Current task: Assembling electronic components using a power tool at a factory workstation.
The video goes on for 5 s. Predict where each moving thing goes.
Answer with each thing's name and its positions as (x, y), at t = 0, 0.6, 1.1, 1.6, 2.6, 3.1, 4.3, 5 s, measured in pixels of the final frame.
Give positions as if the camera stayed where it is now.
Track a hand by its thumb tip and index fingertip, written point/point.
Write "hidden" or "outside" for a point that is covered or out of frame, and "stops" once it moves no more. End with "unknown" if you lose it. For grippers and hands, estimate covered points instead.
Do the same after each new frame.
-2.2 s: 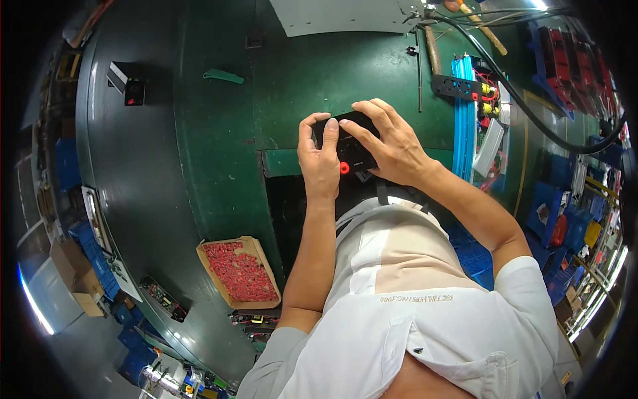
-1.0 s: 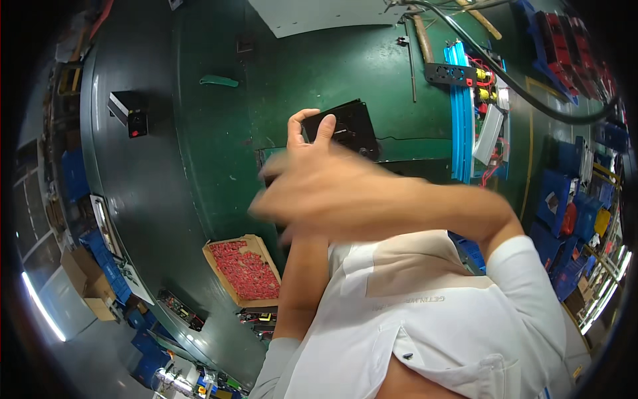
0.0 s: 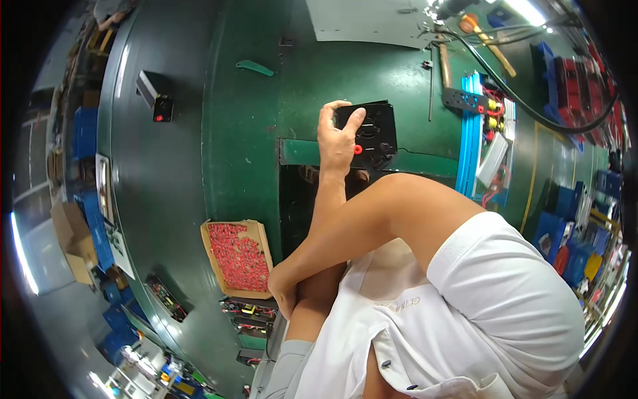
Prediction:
black power inverter with red terminal and wired end panel: (367, 135) (360, 138) (364, 136) (359, 136) (361, 132) (361, 130) (358, 116) (347, 84)
left hand: (359, 111)/(347, 107) (354, 115)/(341, 110) (354, 118)/(344, 113) (349, 117)/(337, 110) (358, 114)/(346, 109) (354, 109)/(345, 106) (361, 97)/(345, 92) (339, 47)/(343, 61)
right hand: (305, 316)/(306, 313) (306, 240)/(294, 233) (369, 170)/(387, 104) (278, 243)/(282, 222) (365, 161)/(392, 96) (367, 153)/(386, 95) (369, 137)/(382, 83) (349, 80)/(365, 46)

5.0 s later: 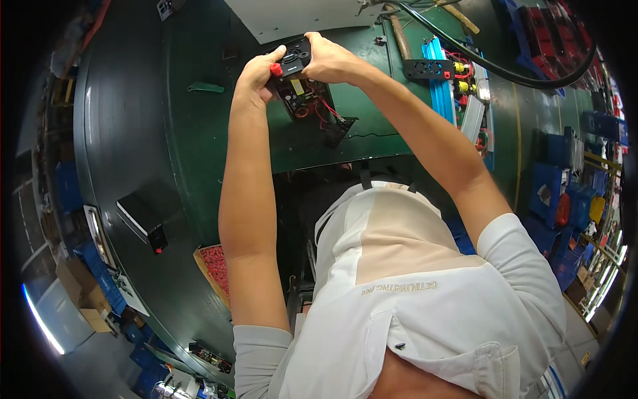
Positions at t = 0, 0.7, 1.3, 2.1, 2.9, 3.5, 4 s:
black power inverter with red terminal and wired end panel: (299, 80) (297, 81) (297, 82) (309, 101) (304, 88) (308, 99) (320, 133)
left hand: (283, 45)/(291, 57) (280, 38)/(288, 54) (279, 37)/(286, 53) (296, 80)/(285, 80) (290, 57)/(289, 62) (295, 81)/(284, 79) (311, 114)/(298, 109)
right hand: (298, 76)/(310, 37) (339, 141)/(335, 111) (333, 130)/(337, 123) (357, 148)/(355, 134) (275, 245)/(268, 250) (367, 132)/(350, 115) (354, 162)/(361, 99)

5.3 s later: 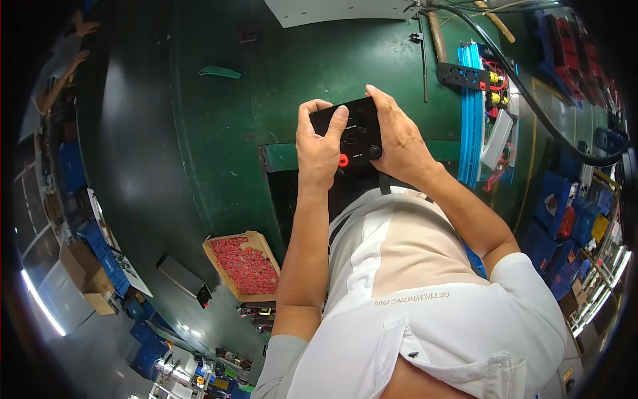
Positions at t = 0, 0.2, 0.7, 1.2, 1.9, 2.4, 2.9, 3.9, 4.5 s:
pneumatic screwdriver with feed hose: hidden hidden hidden hidden outside (470, 46) (462, 43) (449, 50) (434, 25)

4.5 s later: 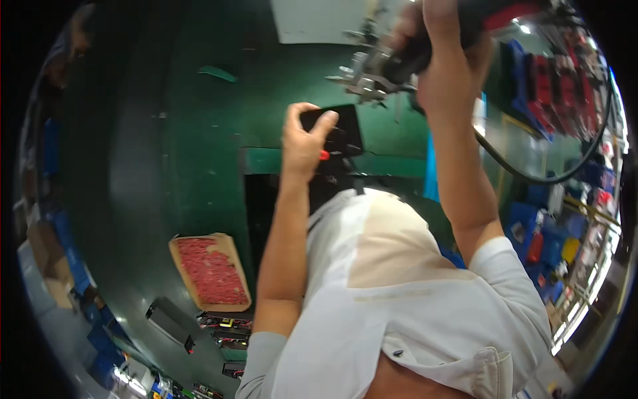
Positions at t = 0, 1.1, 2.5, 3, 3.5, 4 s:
pneumatic screwdriver with feed hose: (414, 52) (429, 27) (429, 27) outside (441, 31) (446, 54)
right hand: (422, 3)/(422, 8) (377, 97)/(379, 94) (368, 109)/(368, 104) outside (517, 16)/outside (564, 64)/outside

